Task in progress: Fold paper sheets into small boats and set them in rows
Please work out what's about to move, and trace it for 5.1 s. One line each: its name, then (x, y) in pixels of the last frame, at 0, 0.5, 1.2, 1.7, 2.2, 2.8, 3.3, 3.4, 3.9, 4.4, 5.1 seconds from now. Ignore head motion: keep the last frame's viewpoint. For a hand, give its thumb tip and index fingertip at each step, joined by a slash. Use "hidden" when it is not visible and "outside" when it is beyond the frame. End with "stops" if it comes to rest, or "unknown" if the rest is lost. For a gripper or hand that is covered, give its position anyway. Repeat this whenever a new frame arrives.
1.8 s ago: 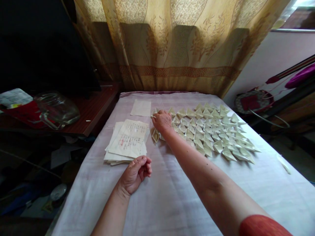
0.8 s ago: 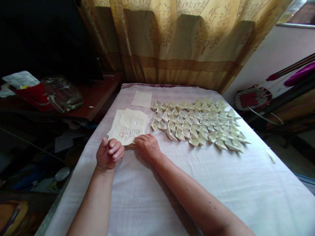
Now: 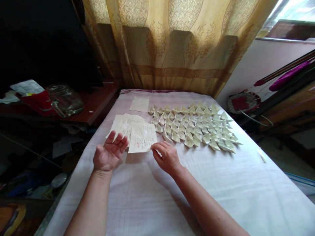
paper sheet with handwriting: (142, 137) (155, 150) (159, 160) (157, 158) (157, 158) stops
left hand: (98, 147)/(113, 133) (150, 178)/(157, 163) (151, 162)/(152, 150) (150, 159)/(154, 150) (162, 173)/(160, 159) (161, 172)/(161, 159) (161, 172)/(161, 159) (161, 173)/(161, 159) (158, 165)/(161, 158) (157, 166)/(161, 158) (156, 168)/(159, 159)
right hand: (155, 149)/(150, 150) (166, 169)/(163, 171) (169, 155)/(166, 147) (165, 152)/(162, 145) (165, 151)/(164, 143) (168, 156)/(165, 155) (169, 156)/(165, 154) (169, 156)/(165, 155) (165, 162)/(166, 156) (166, 165)/(166, 156) (171, 165)/(168, 157)

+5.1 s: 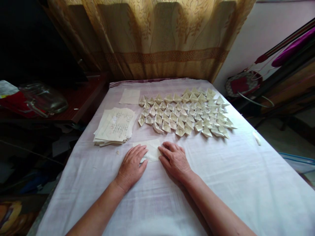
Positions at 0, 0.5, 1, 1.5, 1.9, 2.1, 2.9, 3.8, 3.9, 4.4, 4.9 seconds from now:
paper sheet with handwriting: (148, 151) (146, 152) (146, 149) (146, 152) (147, 152) (146, 151) (146, 150) (150, 149) (156, 156) (155, 158) (155, 153)
left hand: (145, 160)/(149, 151) (131, 161)/(138, 152) (129, 165)/(141, 157) (136, 167)/(140, 158) (149, 179)/(153, 161) (137, 180)/(142, 163) (148, 160)/(148, 164) (146, 157)/(148, 159) (144, 158)/(148, 160) (145, 166)/(148, 166) (145, 156)/(147, 144)
right hand: (161, 156)/(158, 148) (161, 156)/(158, 149) (144, 179)/(139, 159) (164, 172)/(157, 158) (164, 171)/(157, 158) (164, 171)/(157, 158) (159, 162)/(155, 156) (155, 166)/(154, 158) (161, 163)/(156, 153) (166, 164)/(161, 161) (163, 155)/(165, 159)

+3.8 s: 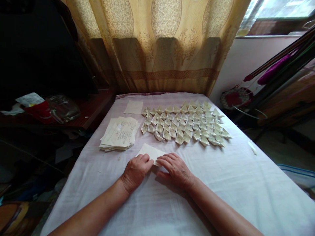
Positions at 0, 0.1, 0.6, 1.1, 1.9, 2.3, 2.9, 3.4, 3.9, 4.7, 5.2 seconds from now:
paper sheet with handwriting: (152, 155) (157, 162) (157, 164) (156, 159) (156, 160) (156, 160) (156, 160) (155, 160) (155, 160) (156, 157) (155, 156)
left hand: (148, 163)/(149, 165) (146, 164)/(150, 166) (147, 171)/(149, 171) (147, 161)/(149, 150) (153, 170)/(156, 162) (152, 170)/(156, 162) (151, 177)/(155, 163) (143, 182)/(150, 167) (143, 181)/(150, 169) (150, 166)/(150, 162) (149, 163)/(152, 158)
right hand: (157, 171)/(156, 164) (162, 169)/(158, 158) (167, 170)/(162, 167) (164, 161)/(166, 166) (165, 161)/(165, 159) (164, 160)/(160, 157) (161, 164)/(161, 157) (165, 163)/(164, 157) (158, 178)/(151, 168) (157, 167)/(154, 167) (157, 163)/(153, 164)

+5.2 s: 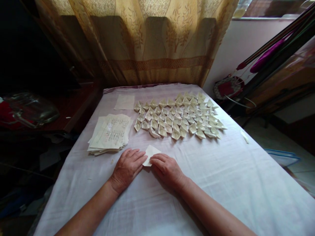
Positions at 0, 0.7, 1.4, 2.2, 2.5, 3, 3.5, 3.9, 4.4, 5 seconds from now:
left hand: (145, 164)/(148, 158) (143, 164)/(145, 156) (149, 170)/(153, 163) (148, 171)/(153, 163) (147, 171)/(153, 162) (149, 175)/(152, 163) (141, 184)/(146, 167) (142, 183)/(145, 167) (142, 179)/(145, 168) (147, 164)/(148, 158)
right hand: (154, 163)/(149, 165) (156, 164)/(156, 168) (155, 160)/(157, 165) (155, 160)/(153, 160) (155, 160)/(152, 158) (154, 162)/(153, 159) (156, 163)/(153, 157) (148, 180)/(141, 167) (159, 178)/(154, 165) (151, 181)/(150, 163)

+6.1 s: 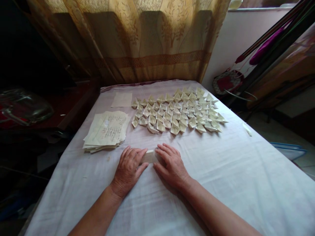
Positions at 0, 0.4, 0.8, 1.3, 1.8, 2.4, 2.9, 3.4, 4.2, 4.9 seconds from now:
left hand: (146, 161)/(148, 150) (143, 164)/(149, 164) (149, 171)/(147, 168) (148, 163)/(148, 165) (147, 160)/(148, 158) (148, 161)/(149, 158) (147, 161)/(149, 158) (148, 161)/(149, 158) (146, 162)/(149, 159) (146, 171)/(153, 162)
right hand: (157, 163)/(154, 152) (158, 166)/(151, 160) (157, 165)/(154, 160) (158, 161)/(156, 163) (162, 160)/(158, 161) (162, 163)/(154, 163) (161, 163)/(154, 162) (159, 167)/(150, 162) (160, 164)/(153, 162) (160, 166)/(153, 162)

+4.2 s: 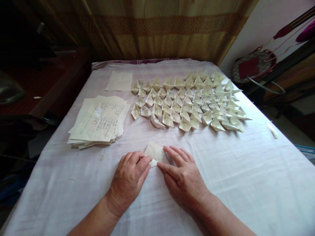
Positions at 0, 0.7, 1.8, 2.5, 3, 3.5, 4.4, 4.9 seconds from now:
paper sheet with handwriting: (154, 154) (152, 156) (153, 154) (152, 154) (150, 156) (152, 157) (151, 162) (149, 163)
left hand: (148, 165)/(152, 161) (147, 175)/(156, 165) (146, 161)/(146, 166) (149, 164)/(152, 163) (143, 182)/(148, 167) (142, 183)/(146, 172) (143, 171)/(151, 168) (146, 183)/(153, 173)
right hand: (165, 168)/(155, 164) (164, 168)/(156, 164) (162, 171)/(153, 163) (160, 169)/(152, 163) (160, 169)/(152, 164) (159, 170)/(152, 164) (160, 168)/(155, 168) (159, 169)/(158, 171)

